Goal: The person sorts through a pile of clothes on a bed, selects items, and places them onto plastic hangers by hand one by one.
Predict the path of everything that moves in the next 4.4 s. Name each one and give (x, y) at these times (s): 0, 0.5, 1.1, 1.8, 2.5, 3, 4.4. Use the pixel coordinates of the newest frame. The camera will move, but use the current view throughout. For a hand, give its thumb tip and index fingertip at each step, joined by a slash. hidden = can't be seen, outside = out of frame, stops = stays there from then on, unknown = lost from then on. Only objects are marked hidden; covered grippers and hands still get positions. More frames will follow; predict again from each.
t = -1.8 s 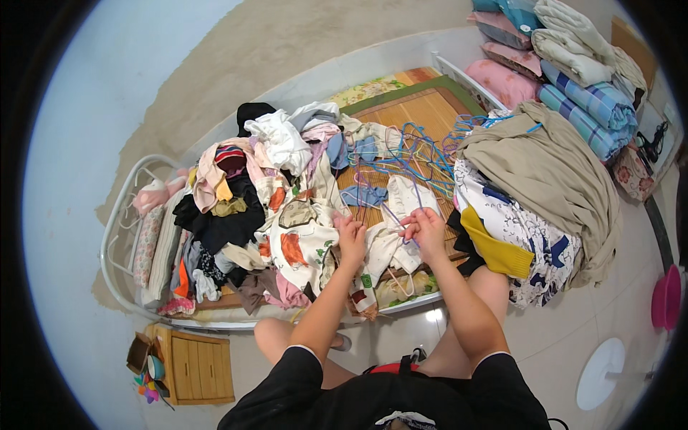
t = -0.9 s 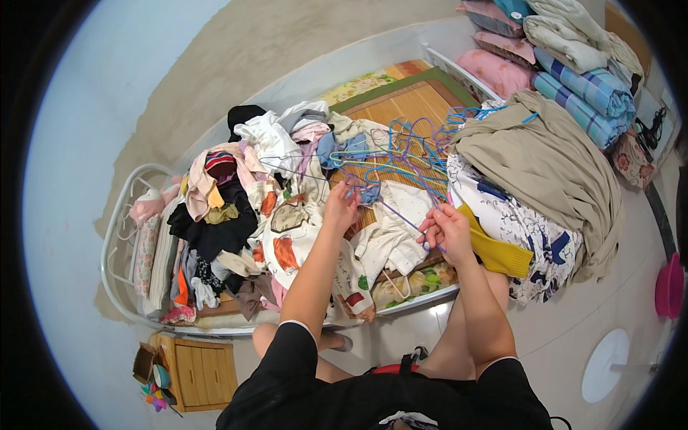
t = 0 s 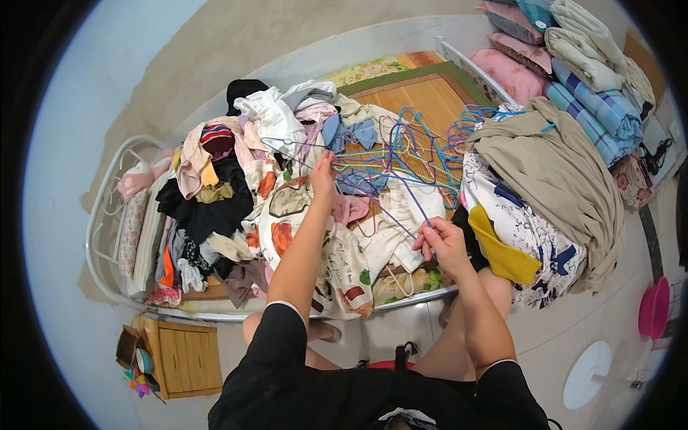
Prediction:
purple wire hanger: (401, 200) (408, 210) (447, 191) (392, 209) (467, 269) (382, 293) (404, 318)
white dotted skirt: (400, 223) (400, 223) (370, 240) (381, 292) (383, 300) (363, 346) (341, 314)
left hand: (325, 158)/(326, 151) (311, 187)/(295, 178) (335, 248)/(333, 239) (366, 300)/(370, 290) (369, 308)/(366, 301) (370, 353)/(371, 348) (334, 301)/(335, 283)
right hand: (425, 228)/(420, 234) (425, 224)/(418, 230) (448, 210)/(442, 211) (394, 247)/(403, 252) (445, 312)/(458, 316) (360, 333)/(383, 335) (469, 366)/(464, 366)

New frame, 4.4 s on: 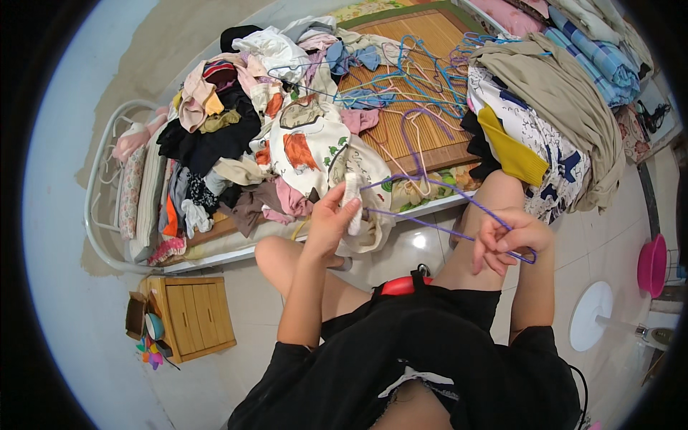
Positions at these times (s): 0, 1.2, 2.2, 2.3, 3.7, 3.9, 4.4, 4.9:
purple wire hanger: (432, 196) (324, 174) (383, 157) (385, 149) hidden hidden hidden hidden
white dotted skirt: (363, 210) (352, 217) (401, 215) (402, 211) (561, 109) stops
left hand: (354, 198)/(353, 182) (257, 202)/(258, 198) (315, 219)/(312, 212) (313, 220)/(310, 211) (473, 108)/(478, 109) (412, 136)/(416, 134) (394, 118)/(387, 111) (345, 101)/(348, 100)
right hand: (503, 245)/(497, 247) (459, 211)/(460, 203) (479, 159)/(475, 164) (480, 155)/(475, 160) (550, 195)/(552, 185) (456, 141)/(457, 130) (433, 112)/(446, 92) (412, 116)/(421, 102)

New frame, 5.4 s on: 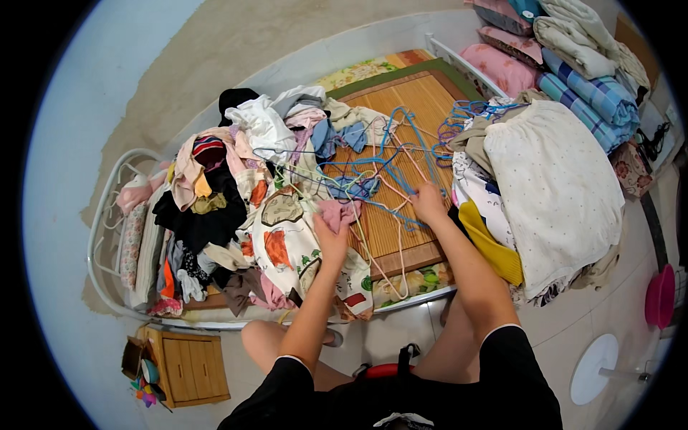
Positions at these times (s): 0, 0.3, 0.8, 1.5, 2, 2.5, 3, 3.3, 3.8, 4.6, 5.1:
thick blue plastic hanger: (406, 163) (406, 165) (389, 142) (324, 189) (318, 286) (314, 260) (356, 250) (373, 241) (398, 254) (364, 285) (376, 332)
white shirt with orange and brown print: (288, 236) (288, 236) (288, 236) (288, 236) (288, 236) (288, 236) (288, 236) (306, 256) (328, 274) stops
left hand: (344, 221)/(322, 210) (400, 240)/(386, 211) (408, 249)/(394, 234) (306, 240)/(308, 226) (296, 285)/(299, 261) (337, 294)/(337, 270) (254, 254)/(248, 254) (289, 264)/(288, 263) (333, 322)/(328, 314) (284, 282)/(292, 274) (274, 262)/(287, 261)
right hand: (416, 198)/(416, 196) (424, 193)/(425, 190) (419, 174)/(421, 165) (397, 208)/(384, 196) (347, 326)/(344, 295) (352, 348)/(343, 315) (397, 330)/(389, 304) (391, 324)/(387, 303) (378, 314)/(373, 302) (426, 364)/(413, 325) (470, 402)/(437, 367)

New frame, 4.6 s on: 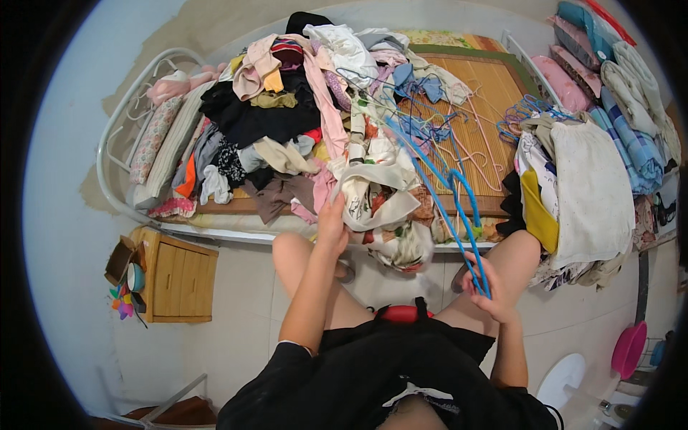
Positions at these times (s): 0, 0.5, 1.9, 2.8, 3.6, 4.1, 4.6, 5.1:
thick blue plastic hanger: (446, 204) (457, 243) (411, 216) (295, 228) (346, 207) (418, 174) (427, 163) (430, 208)
white shirt with orange and brown print: (382, 199) (383, 196) (386, 214) (351, 218) (375, 264) (449, 257) (452, 257) (419, 244)
left hand: (340, 193)/(349, 188) (341, 168)/(352, 173) (355, 202)/(357, 187) (314, 249)/(318, 240) (310, 217)/(282, 192) (415, 242)/(393, 211) (398, 238)/(396, 233) (331, 181)/(336, 185)
right hand: (473, 299)/(468, 259) (512, 338)/(485, 302) (432, 299)/(426, 255) (367, 227)/(358, 194) (421, 277)/(409, 282) (494, 265)/(485, 268) (496, 256)/(486, 256) (498, 266)/(498, 269)

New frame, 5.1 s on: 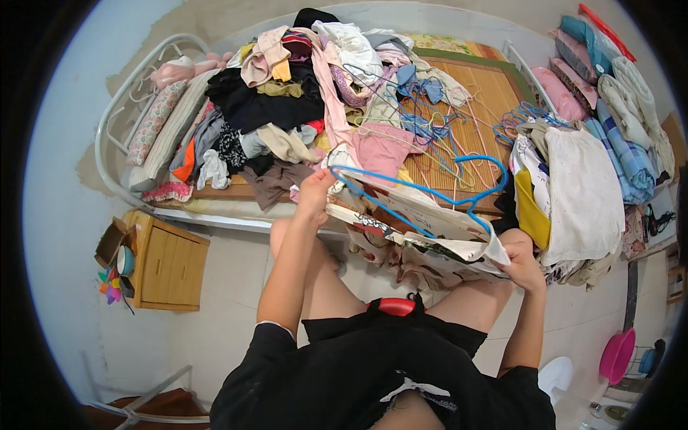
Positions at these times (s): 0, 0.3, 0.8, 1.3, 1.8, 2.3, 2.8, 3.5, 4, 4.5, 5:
thick blue plastic hanger: (430, 199) (432, 196) (438, 206) (424, 210) (424, 206) (419, 197) (424, 200) (451, 163) (499, 73) (549, 85) hidden
white shirt with orange and brown print: (417, 234) (413, 229) (413, 229) (410, 231) (403, 233) (407, 230) (418, 228) (423, 212) (477, 143) (555, 192) (560, 201)
left hand: (335, 169)/(340, 172) (327, 159)/(328, 164) (377, 195)/(370, 168) (366, 212)/(363, 206) (358, 211)/(358, 205) (355, 209)/(355, 201) (365, 217)/(368, 207) (343, 207)/(349, 213) (403, 128)/(422, 129) (496, 114)/(509, 118) (525, 164)/(518, 148)
right hand: (493, 258)/(493, 261) (491, 253)/(491, 256) (486, 250)/(482, 244) (470, 229)/(468, 219) (471, 220)/(481, 208) (480, 217)/(490, 201) (463, 251)/(471, 232) (513, 180)/(524, 168) (413, 237)/(414, 228) (581, 279)/(583, 262) (586, 265)/(598, 263)

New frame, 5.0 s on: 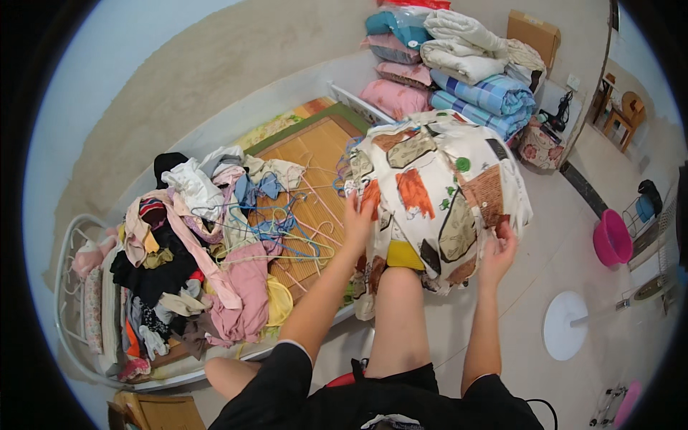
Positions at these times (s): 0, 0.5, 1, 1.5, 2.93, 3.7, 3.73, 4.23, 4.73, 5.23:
cream long-sleeved garment: (184, 302) (184, 302) (184, 302) (184, 302) (188, 295) (192, 309) (198, 311) (220, 317) (214, 301) (214, 306)
long pale pink garment: (204, 260) (204, 260) (204, 260) (204, 260) (219, 251) (196, 234) stops
left hand: (372, 200)/(360, 189) (381, 251)/(388, 253) (349, 276)/(355, 270) (258, 309)/(245, 290) (191, 291)/(195, 292) (180, 315)/(186, 303) (180, 313)/(186, 301) (196, 287)/(204, 283) (281, 334)/(279, 331) (218, 331)/(227, 321)
right hand: (492, 239)/(506, 227) (395, 291)/(401, 273) (460, 269)/(450, 269) (309, 298)/(301, 282) (249, 278)/(250, 273) (217, 309)/(229, 312) (227, 315)/(239, 317) (314, 355)/(325, 358) (247, 298)/(252, 281) (254, 338)/(256, 330)

